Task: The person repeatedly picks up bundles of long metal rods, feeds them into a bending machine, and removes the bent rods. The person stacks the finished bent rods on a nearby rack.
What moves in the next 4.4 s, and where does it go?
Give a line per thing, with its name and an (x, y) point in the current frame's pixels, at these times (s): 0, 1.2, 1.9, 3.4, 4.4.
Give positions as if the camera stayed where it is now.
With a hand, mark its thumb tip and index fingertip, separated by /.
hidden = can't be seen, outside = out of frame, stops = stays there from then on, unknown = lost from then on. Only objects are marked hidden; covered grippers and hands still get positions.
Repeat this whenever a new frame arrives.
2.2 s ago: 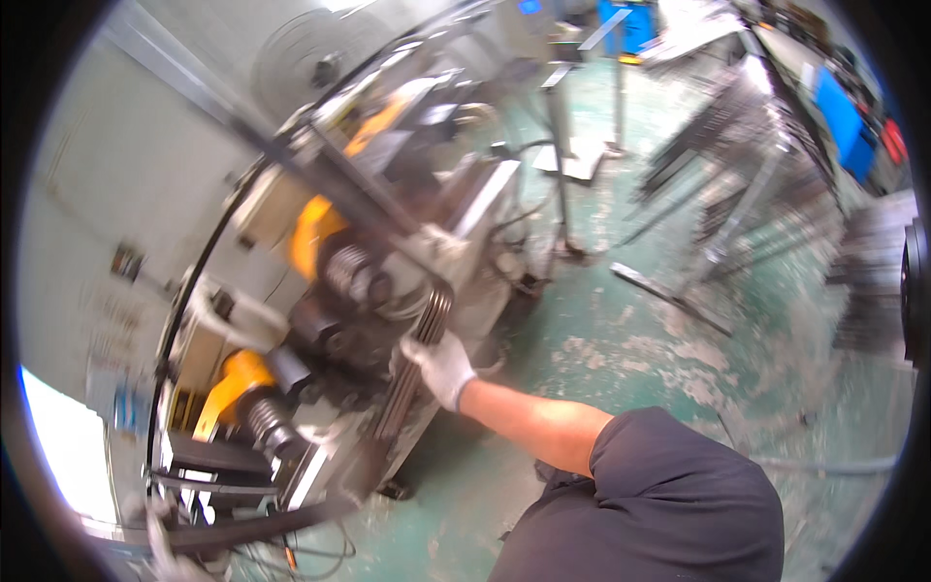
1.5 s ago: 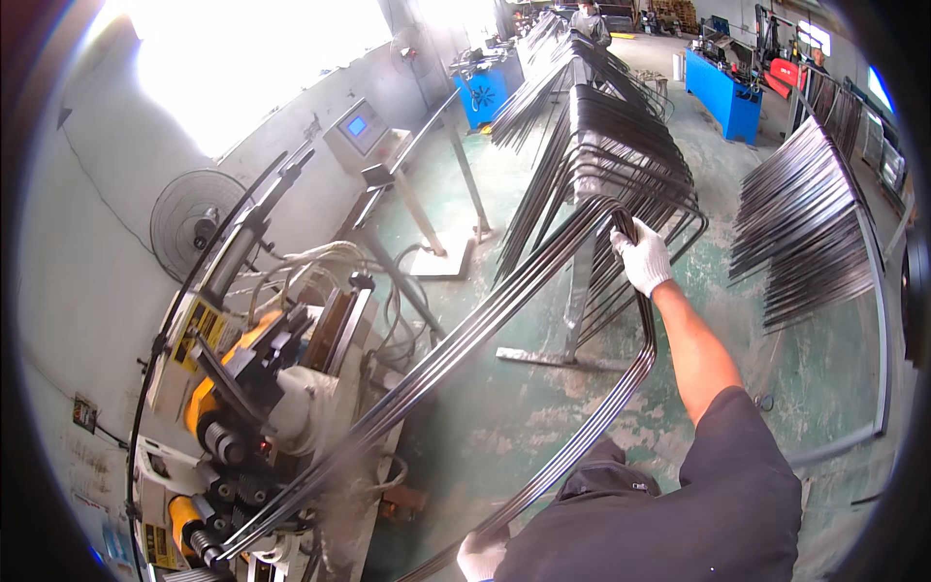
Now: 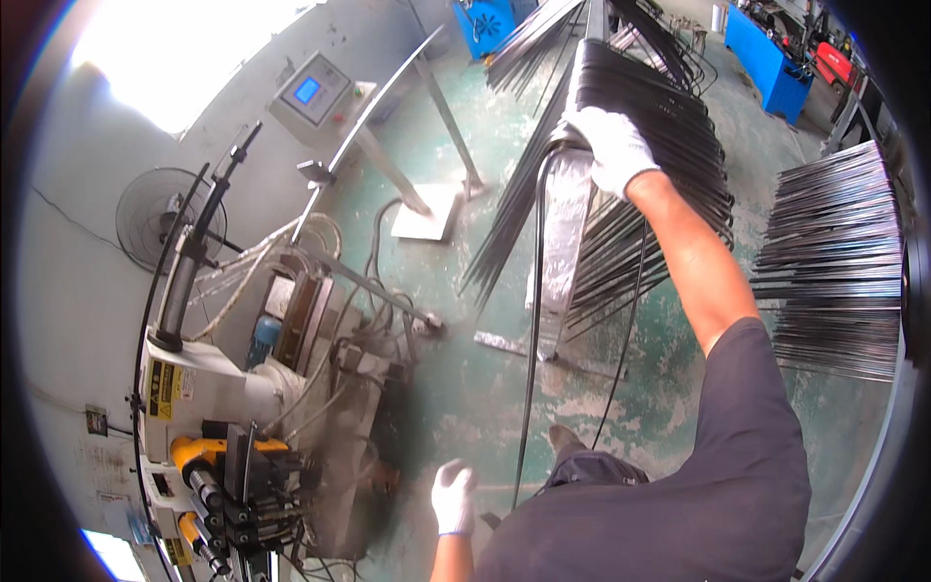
bundle of bent metal rods: (564, 144) (583, 136) hidden hidden hidden
left hand: (468, 473)/(462, 464) (484, 390)/(474, 374) (478, 535)/(471, 531) outside outside
right hand: (594, 155)/(572, 117) (616, 115)/(608, 89) (602, 316)/(606, 307) outside outside

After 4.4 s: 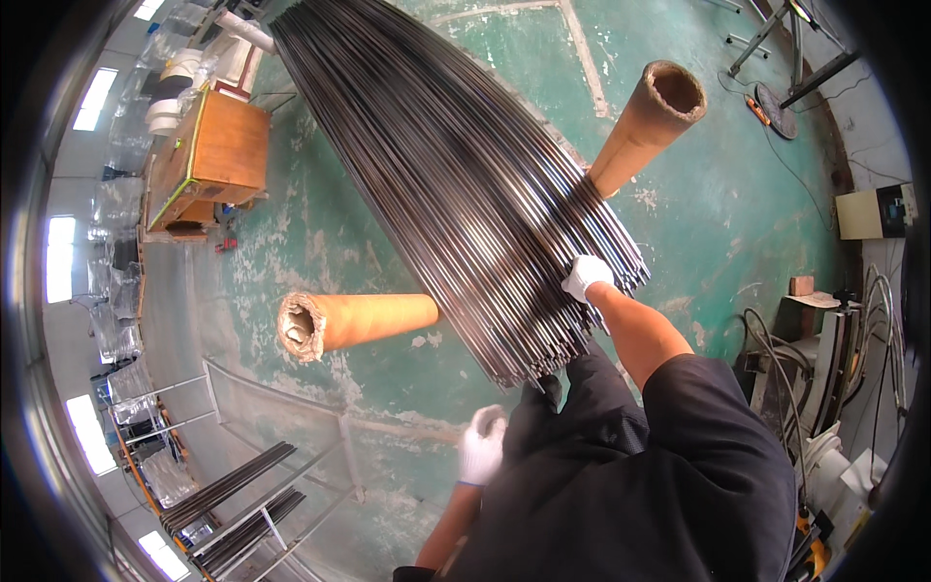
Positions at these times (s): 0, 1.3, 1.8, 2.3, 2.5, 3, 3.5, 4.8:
bundle of long metal rods: hidden (604, 392) (706, 478) (788, 516) (792, 548) (788, 558) (788, 540) (791, 532)
left hand: (497, 420)/(496, 411) (585, 311)/(594, 327) (758, 461)/(762, 472) (836, 504)/(834, 506) (871, 468)/(871, 468) (855, 468)/(845, 476) (839, 491)/(835, 492) (846, 483)/(842, 485)
right hand: (567, 280)/(579, 273) (664, 559)/(671, 563) outside (722, 579)/(727, 574) outside outside outside/(754, 575) (745, 577)/(743, 575)

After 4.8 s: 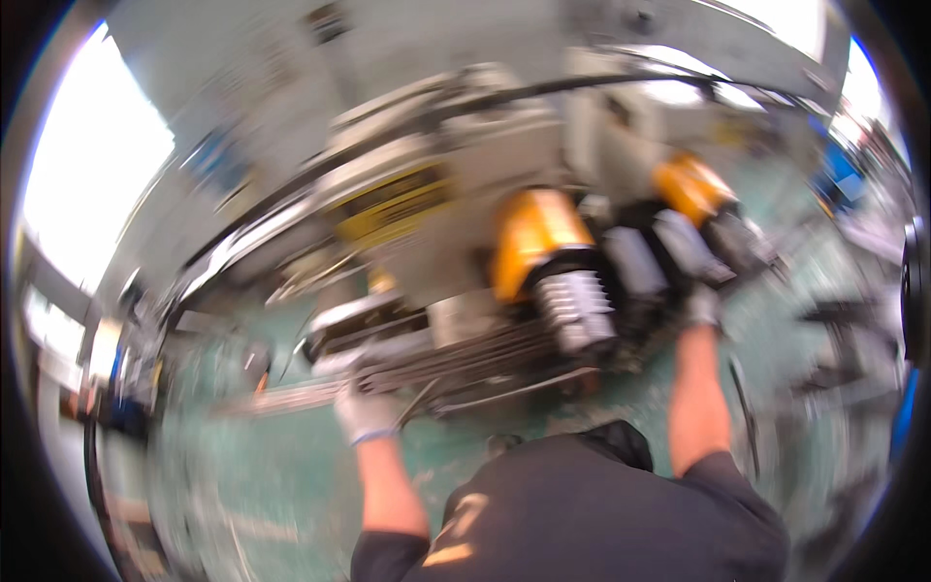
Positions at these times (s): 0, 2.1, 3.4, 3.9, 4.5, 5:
bundle of long metal rods: (531, 346) (623, 316) (329, 408) (311, 404) (450, 363) (614, 313)
left hand: (367, 362)/(380, 355) (380, 362)/(391, 352) (225, 433)/(238, 418) (217, 408)/(228, 404) (210, 425)/(227, 412) (424, 450)/(419, 443)
right hand: (678, 291)/(679, 290) (684, 286)/(674, 285) (657, 417)/(652, 416) (630, 447)/(624, 460) (612, 449)/(616, 455) (639, 411)/(646, 414)

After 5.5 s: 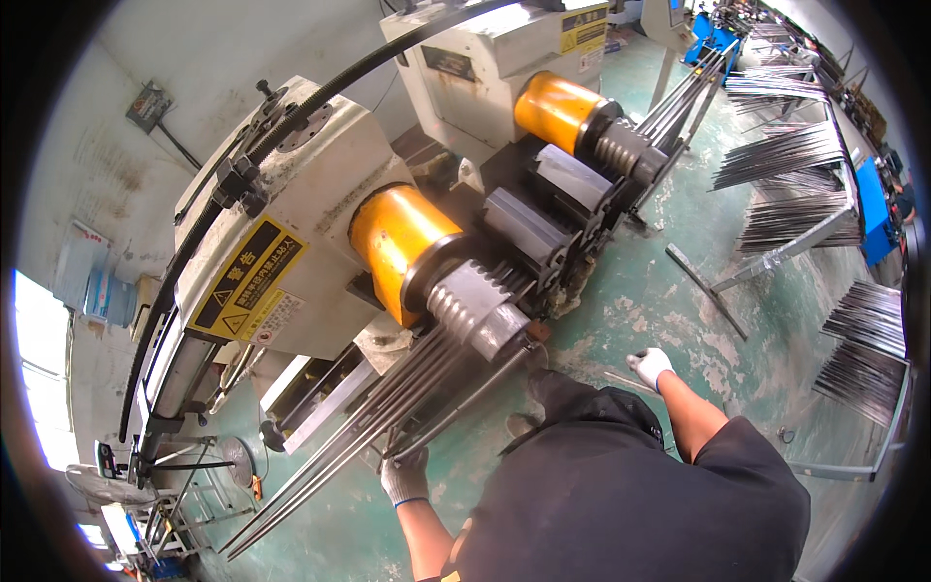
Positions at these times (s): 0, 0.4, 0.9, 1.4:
bundle of long metal rods: (516, 284) (516, 284) (541, 263) (564, 246)
left hand: (397, 447)/(404, 439) (367, 463)/(384, 454) (292, 479)/(296, 448) (175, 470)/(187, 443)
right hand: (629, 359)/(633, 363) (618, 289)/(617, 287) (608, 192)/(589, 193) (585, 180)/(574, 179)

